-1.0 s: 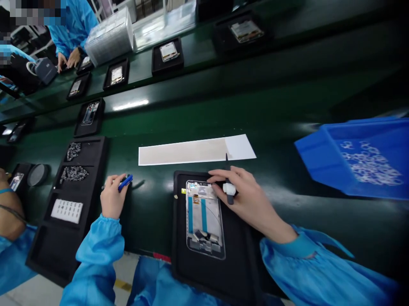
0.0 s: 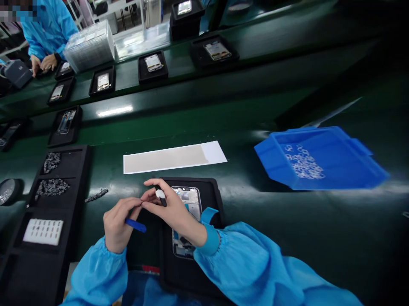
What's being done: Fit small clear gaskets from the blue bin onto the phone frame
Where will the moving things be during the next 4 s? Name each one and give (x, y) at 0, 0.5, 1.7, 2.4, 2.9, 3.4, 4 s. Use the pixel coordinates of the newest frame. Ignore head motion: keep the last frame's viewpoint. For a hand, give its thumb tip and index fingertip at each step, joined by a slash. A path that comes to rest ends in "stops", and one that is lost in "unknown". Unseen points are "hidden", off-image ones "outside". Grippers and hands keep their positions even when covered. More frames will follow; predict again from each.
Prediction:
blue pen tool with cream tip: (135, 224) (118, 194) (123, 234) (136, 250) (122, 205) (130, 204) (125, 205)
black tweezers with white wrap: (160, 195) (166, 190) (177, 195) (178, 200) (188, 199) (185, 201) (242, 204)
tiny black square part: (142, 202) hidden (153, 199) (156, 198) (155, 204) (160, 214) (160, 201)
left hand: (139, 205)/(142, 203) (119, 191)/(118, 185) (141, 216)/(136, 218) (148, 222)/(149, 227) (129, 205)/(121, 198) (134, 205)/(129, 199) (135, 203)/(124, 200)
right hand: (142, 204)/(145, 185) (148, 200)/(152, 182) (154, 199)/(160, 181) (159, 201)/(163, 181) (167, 203)/(167, 184) (164, 216)/(161, 188) (216, 195)/(224, 176)

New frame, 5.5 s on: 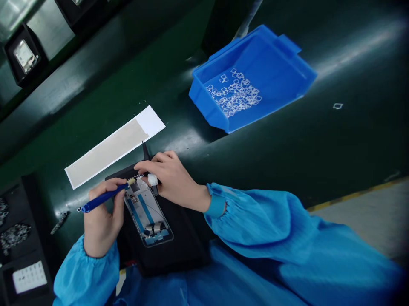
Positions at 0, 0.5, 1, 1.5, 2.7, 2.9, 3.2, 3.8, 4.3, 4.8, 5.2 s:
blue pen tool with cream tip: (106, 196) (109, 195) (115, 201) (114, 203) (112, 201) (106, 199) (105, 202) (108, 199) (115, 200) (53, 214) (141, 192)
black tweezers with white wrap: (151, 176) (151, 176) (152, 177) (151, 176) (151, 177) (150, 176) (150, 176) (151, 177) (151, 177) (151, 175) (168, 161)
left hand: (123, 193)/(115, 187) (125, 192)/(118, 185) (127, 194)/(127, 189) (126, 193)/(126, 191) (125, 193)/(122, 190) (123, 192)/(116, 189) (124, 194)/(117, 190) (125, 193)/(119, 188) (127, 192)/(128, 188) (94, 195)/(86, 198) (127, 194)/(134, 179)
right hand: (147, 174)/(135, 169) (146, 174)/(135, 169) (148, 174)/(135, 170) (148, 173)/(136, 170) (149, 173)/(136, 170) (148, 173)/(136, 169) (149, 172)/(135, 169) (149, 172)/(136, 169) (150, 172)/(135, 169) (148, 174)/(135, 170) (152, 158)/(140, 150)

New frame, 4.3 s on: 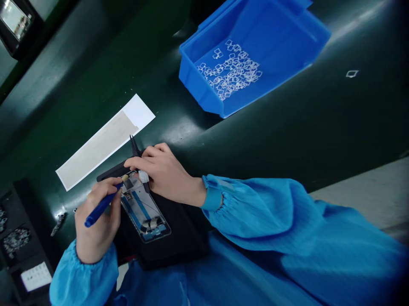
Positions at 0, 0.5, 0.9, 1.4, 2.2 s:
blue pen tool with cream tip: (104, 202) (34, 225) (134, 190) (137, 187) (116, 192)
black tweezers with white wrap: (142, 173) (143, 171) (156, 156) (158, 153) (147, 170)
left hand: (118, 192)/(116, 188) (80, 200)/(70, 205) (121, 192)/(127, 176) (123, 193)/(130, 176) (113, 193)/(118, 181)
right hand: (141, 168)/(126, 167) (140, 170)/(126, 168) (138, 154)/(126, 146) (135, 158)/(133, 154) (129, 176)/(136, 178)

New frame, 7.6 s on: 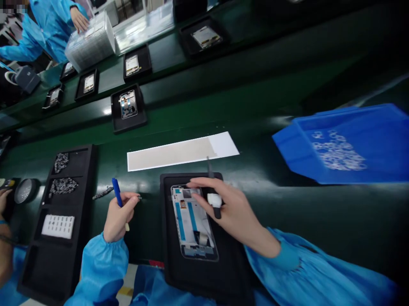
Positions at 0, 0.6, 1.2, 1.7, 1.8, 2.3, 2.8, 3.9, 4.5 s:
blue pen tool with cream tip: (120, 200) (151, 198) (153, 203) (162, 208) (164, 210) (133, 210) (141, 209) (148, 208) (149, 196)
black tweezers with white wrap: (214, 198) (208, 203) (217, 205) (216, 215) (218, 216) (208, 211) (201, 213) (219, 203) outside
tiny black square part: (139, 198) (181, 200) (175, 200) (184, 203) (184, 202) (181, 207) (181, 206) (189, 195) (184, 199)
left hand: (138, 195)/(136, 198) (175, 200)/(171, 205) (174, 194)/(169, 201) (182, 198)/(177, 206) (183, 199)/(178, 206) (122, 198)/(147, 205) (140, 198)/(156, 207) (163, 202)/(154, 203) (164, 195)/(148, 188)
right hand: (195, 193)/(189, 183) (186, 204)/(184, 189) (191, 202)/(192, 190) (187, 206)/(191, 196) (188, 206)/(191, 196) (187, 205)/(185, 194) (183, 207)/(178, 198) (196, 196)/(197, 184) (334, 156)/(358, 140)

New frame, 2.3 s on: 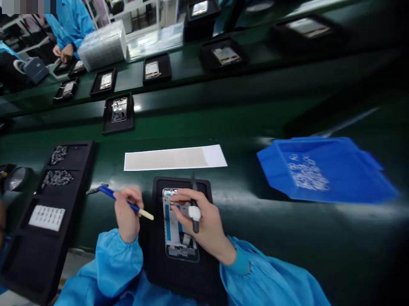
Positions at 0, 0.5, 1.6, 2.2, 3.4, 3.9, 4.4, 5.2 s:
blue pen tool with cream tip: (127, 203) (134, 204) (140, 204) (142, 193) hidden hidden (136, 193) (161, 185)
black tweezers with white wrap: (194, 211) (188, 212) (205, 204) (353, 187) outside outside (341, 175) (202, 194)
blue bin of clear gaskets: (323, 170) (323, 170) (323, 170) (323, 170) (323, 170) (323, 170) (317, 158) (321, 160)
tiny black square part: (171, 205) (171, 204) (179, 195) (174, 199) hidden hidden (177, 191) (191, 187)
left hand: (118, 190)/(140, 201) (134, 193)/(148, 204) (155, 199)/(146, 199) (157, 192)/(142, 186) unknown
right hand: (176, 205)/(176, 193) (172, 206)/(169, 196) (185, 197)/(188, 185) (301, 173)/(319, 161) outside outside (313, 164)/(307, 149) (202, 193)/(189, 180)

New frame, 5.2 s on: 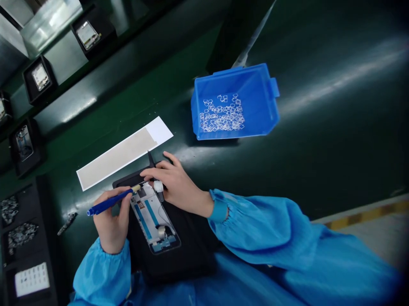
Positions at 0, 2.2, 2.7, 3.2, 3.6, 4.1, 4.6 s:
blue pen tool with cream tip: (114, 200) hidden hidden (130, 191) (110, 193) (114, 210) (148, 203)
black tweezers with white wrap: (157, 184) (152, 182) (147, 180) (149, 180) (154, 182) (159, 180) (175, 166)
right hand: (158, 181)/(140, 177) (149, 186)/(137, 173) (147, 184)/(134, 172) (150, 185)/(134, 175) (150, 183)/(136, 178) (150, 175)/(138, 171) (153, 166)/(149, 164)

